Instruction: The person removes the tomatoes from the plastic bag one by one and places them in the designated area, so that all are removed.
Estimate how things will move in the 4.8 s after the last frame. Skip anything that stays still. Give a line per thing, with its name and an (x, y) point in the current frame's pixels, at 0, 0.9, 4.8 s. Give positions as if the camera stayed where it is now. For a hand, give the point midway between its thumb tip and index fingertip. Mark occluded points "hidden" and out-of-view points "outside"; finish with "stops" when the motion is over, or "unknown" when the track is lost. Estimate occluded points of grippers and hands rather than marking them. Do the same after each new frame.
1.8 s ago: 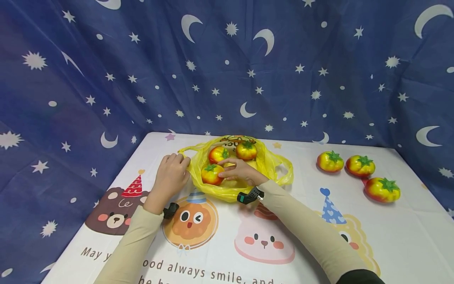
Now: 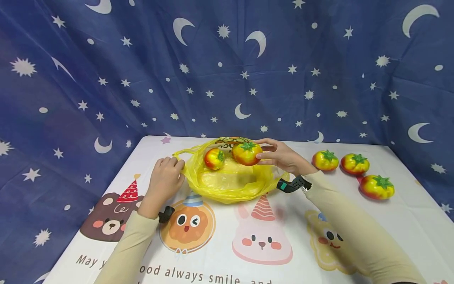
yellow-red toy tomato: (247, 154) (292, 147) (387, 168)
right hand: (255, 150) (300, 144) (400, 167)

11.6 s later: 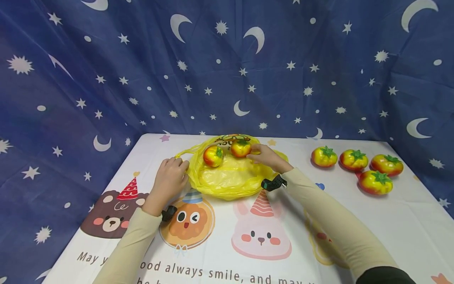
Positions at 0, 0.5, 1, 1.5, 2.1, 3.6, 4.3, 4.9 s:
right hand: (247, 153) (245, 153) (246, 152) (244, 152) (245, 150) (236, 147) (237, 147) (240, 149)

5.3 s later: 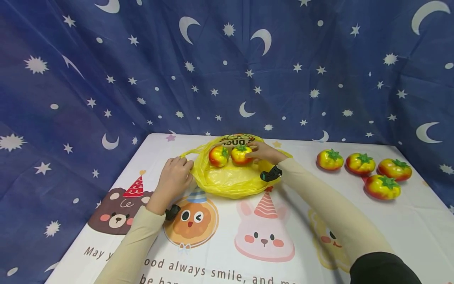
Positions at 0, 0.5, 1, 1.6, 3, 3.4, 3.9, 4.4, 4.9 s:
yellow-red toy tomato: (242, 155) (241, 155) (241, 156) (245, 157) (270, 163) (286, 165) (304, 167) (317, 169) (328, 170)
right hand: (245, 151) (244, 153) (243, 154) (247, 155) (272, 162) (288, 163) (307, 164) (322, 167) (334, 168)

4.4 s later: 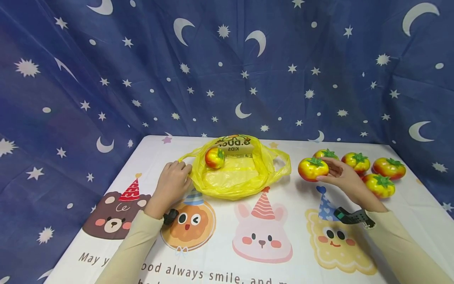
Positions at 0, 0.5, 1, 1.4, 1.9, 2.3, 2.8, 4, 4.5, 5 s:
yellow-red toy tomato: (313, 169) (324, 170) (333, 172) (336, 174) (339, 175) (340, 175) (343, 176) (347, 177) stops
right hand: (318, 166) (329, 168) (338, 170) (342, 172) (344, 173) (345, 173) (348, 174) stops

